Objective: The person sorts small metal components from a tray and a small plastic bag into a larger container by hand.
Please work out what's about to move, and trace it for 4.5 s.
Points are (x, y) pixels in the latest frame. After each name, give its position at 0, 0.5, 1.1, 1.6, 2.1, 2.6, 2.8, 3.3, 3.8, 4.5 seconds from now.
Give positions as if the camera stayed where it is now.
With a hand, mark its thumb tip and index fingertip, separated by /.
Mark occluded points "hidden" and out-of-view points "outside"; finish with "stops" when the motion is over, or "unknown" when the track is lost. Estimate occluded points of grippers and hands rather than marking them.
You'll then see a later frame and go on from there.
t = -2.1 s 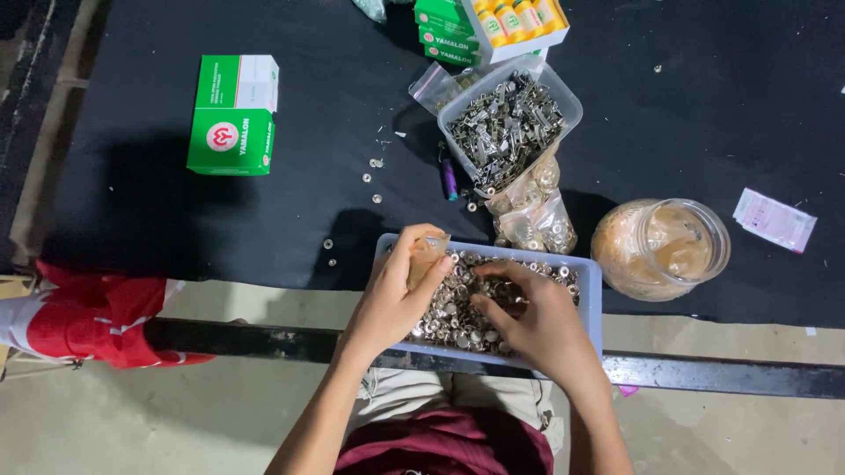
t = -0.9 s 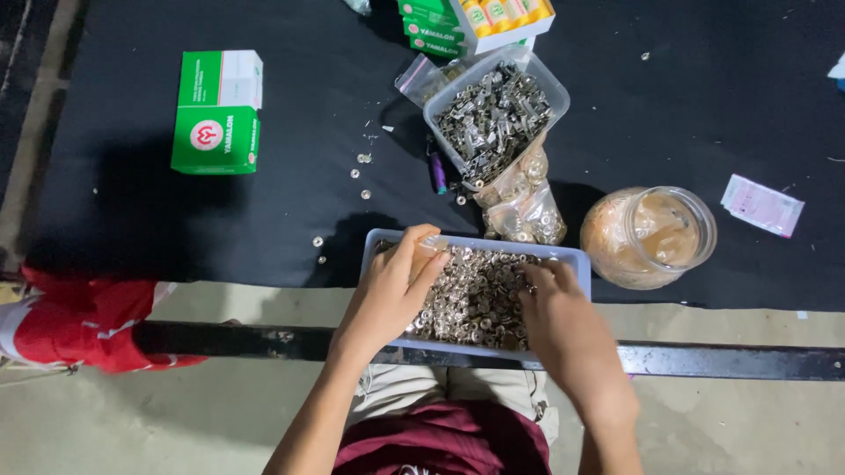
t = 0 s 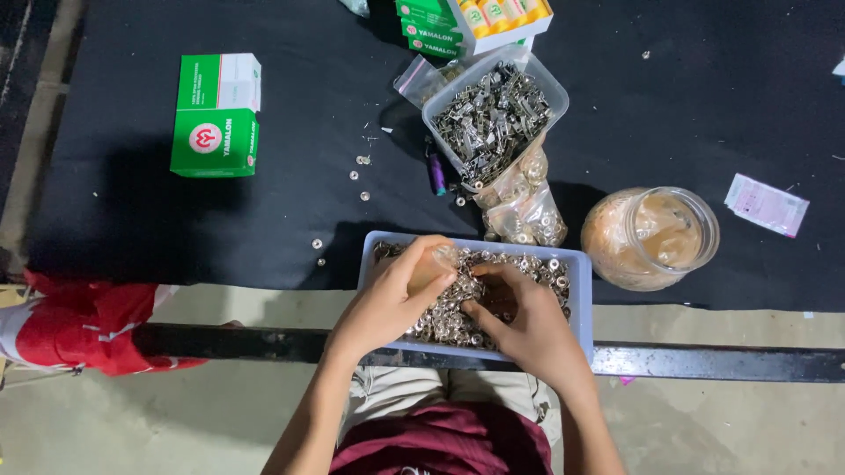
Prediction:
small clear plastic bag: (433, 267) (433, 271) (441, 285) (432, 273) (426, 262) (433, 285) (436, 286) (437, 287) (437, 294) (439, 285)
left hand: (450, 284)/(455, 246) (444, 291)/(452, 243) (456, 308)/(463, 262) (453, 286)/(454, 253) (442, 268)/(445, 248) (453, 300)/(459, 272) (454, 301)/(460, 270) (458, 299)/(463, 270) (451, 306)/(462, 277) (460, 297)/(467, 272)
right hand: (467, 305)/(469, 268) (478, 288)/(479, 285) (476, 284)/(465, 276) (455, 312)/(462, 279) (481, 298)/(476, 279) (461, 321)/(463, 298) (471, 308)/(468, 296) (482, 300)/(473, 290) (468, 304)/(459, 286) (459, 338)/(465, 328)

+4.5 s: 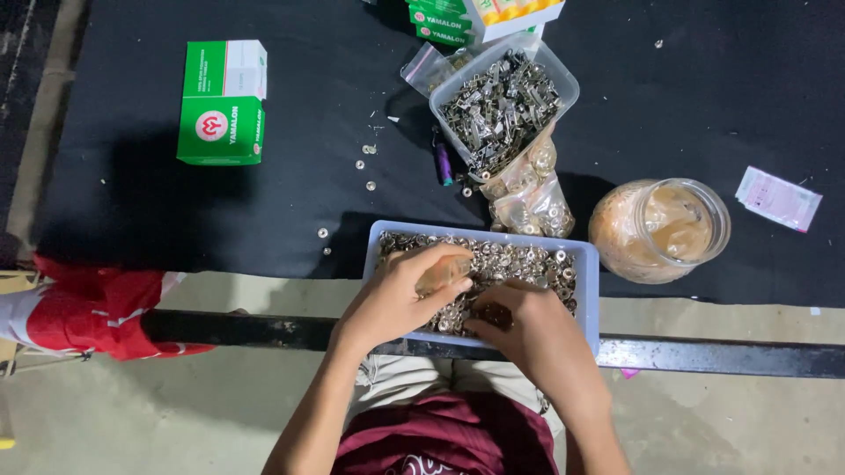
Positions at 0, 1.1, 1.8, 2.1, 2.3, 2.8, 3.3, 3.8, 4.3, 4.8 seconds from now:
small clear plastic bag: (445, 273) (448, 282) (440, 261) (443, 263) (443, 263) (445, 273) (446, 275) (448, 279) (453, 288) (452, 289)
left hand: (466, 285)/(473, 261) (472, 305)/(480, 253) (455, 269)/(467, 246) (458, 266)/(471, 242) (456, 275)/(468, 245) (464, 291)/(471, 246) (462, 293)/(471, 247) (459, 292)/(470, 259) (453, 305)/(474, 269) (460, 304)/(476, 269)
right hand: (464, 326)/(470, 317) (486, 286)/(478, 268) (464, 302)/(472, 256) (474, 299)/(475, 265) (473, 300)/(471, 264) (483, 290)/(471, 274) (479, 291)/(472, 287) (493, 283)/(493, 287) (483, 297)/(490, 297) (479, 295)/(487, 290)

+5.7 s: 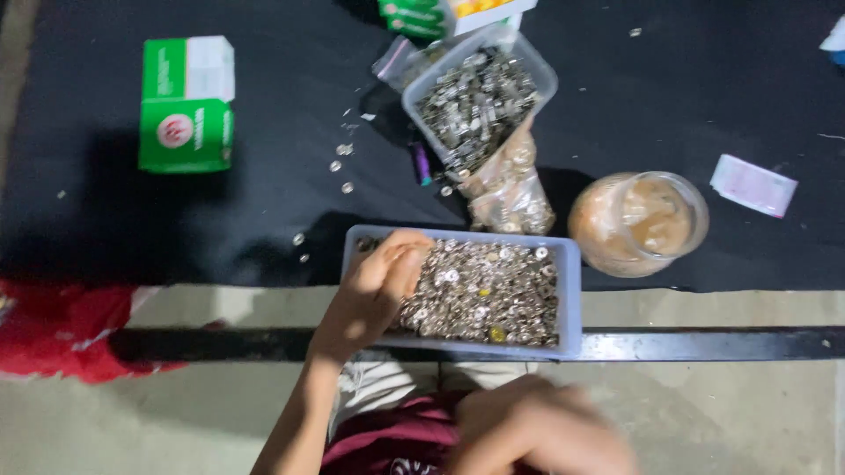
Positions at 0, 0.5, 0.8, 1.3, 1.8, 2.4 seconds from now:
small clear plastic bag: (409, 264) (411, 265) (408, 251) (456, 254) (459, 249) (431, 257)
left hand: (414, 254)/(433, 254) (417, 253)/(436, 252) (426, 251)/(431, 226) (464, 263)/(474, 253) (482, 257)/(491, 249) (453, 271)/(464, 252)
right hand: (473, 459)/outside (433, 366)/(426, 388) (476, 315)/(469, 296) (481, 288)/(475, 268) (484, 283)/(485, 266) (481, 272)/(481, 252)

